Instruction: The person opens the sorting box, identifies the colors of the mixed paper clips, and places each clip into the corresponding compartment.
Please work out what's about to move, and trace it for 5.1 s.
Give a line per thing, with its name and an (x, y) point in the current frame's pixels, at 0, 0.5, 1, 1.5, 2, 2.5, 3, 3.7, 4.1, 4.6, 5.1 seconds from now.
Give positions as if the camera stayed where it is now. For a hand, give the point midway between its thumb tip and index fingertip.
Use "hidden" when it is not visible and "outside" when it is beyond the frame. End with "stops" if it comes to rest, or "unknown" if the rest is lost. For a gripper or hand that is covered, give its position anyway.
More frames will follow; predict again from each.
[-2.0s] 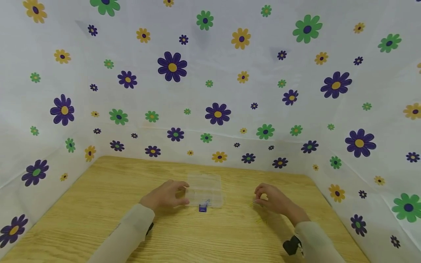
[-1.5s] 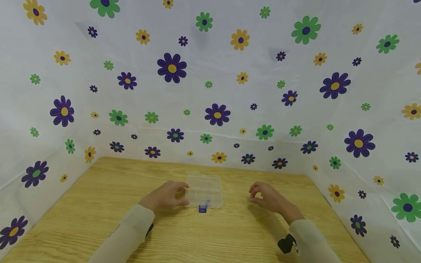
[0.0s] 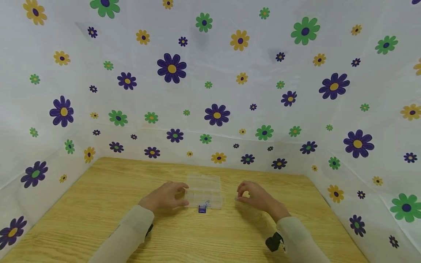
blue paper clip: (236, 199) (232, 198) (228, 197) (223, 198) (216, 198) (211, 201) (210, 201) hidden hidden hidden hidden
right hand: (238, 198) (234, 196) (230, 196) (226, 197) (219, 196) (213, 198) (212, 196) (232, 197) (242, 198) (250, 201) (252, 203)

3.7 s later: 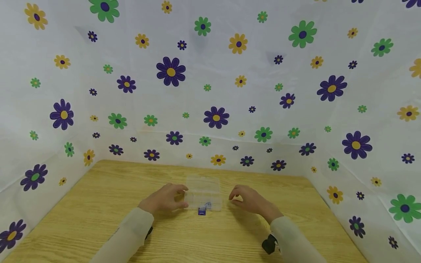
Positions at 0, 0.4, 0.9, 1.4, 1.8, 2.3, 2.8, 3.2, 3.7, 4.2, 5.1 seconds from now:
yellow paper clip: hidden hidden hidden hidden (251, 206) (246, 202) (238, 200) (233, 199) (227, 201) (224, 201) (220, 202)
right hand: (231, 199) (242, 200) (249, 203) (252, 205) (251, 204) (246, 200) (239, 198) (234, 197) (229, 198) (227, 199) (221, 200)

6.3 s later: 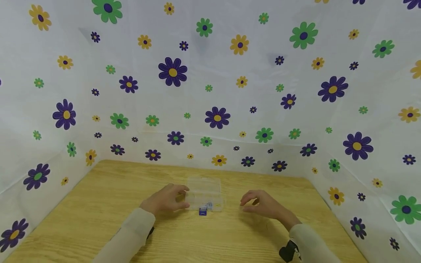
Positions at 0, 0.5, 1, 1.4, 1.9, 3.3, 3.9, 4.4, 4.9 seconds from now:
yellow paper clip: hidden hidden hidden hidden (258, 222) (238, 207) (227, 204) (220, 203) (219, 204)
right hand: (241, 205) (253, 217) (257, 220) (257, 220) (257, 220) (240, 206) (229, 203) (222, 201) (220, 202)

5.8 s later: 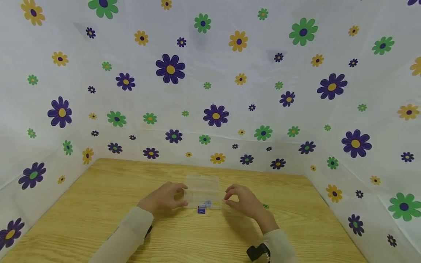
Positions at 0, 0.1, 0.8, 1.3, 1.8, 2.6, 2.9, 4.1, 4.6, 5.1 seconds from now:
right hand: (226, 199) (230, 198) (250, 206) (263, 215) (263, 219) (264, 221) (265, 221) (268, 221) (268, 221) (265, 215)

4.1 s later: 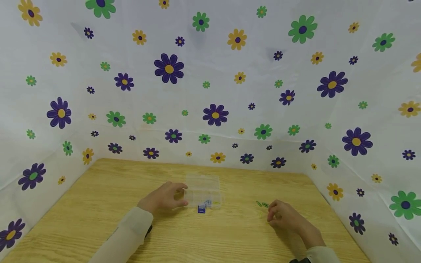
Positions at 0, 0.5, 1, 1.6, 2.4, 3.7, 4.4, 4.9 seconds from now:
yellow paper clip: (268, 221) (268, 222) (266, 216) (254, 206) (227, 193) (217, 199) (215, 203) hidden
right hand: (268, 221) (268, 221) (265, 214) (254, 203) (229, 192) (218, 196) (232, 195) (242, 201)

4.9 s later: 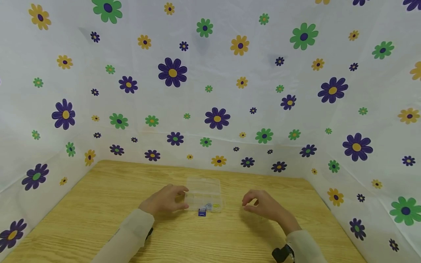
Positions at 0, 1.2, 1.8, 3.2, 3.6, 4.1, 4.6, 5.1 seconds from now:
yellow paper clip: hidden hidden (261, 218) (260, 219) (260, 220) (255, 217) (247, 211) (239, 206)
right hand: (243, 204) (257, 212) (261, 215) (261, 218) (261, 218) (256, 215) (247, 208) (240, 205)

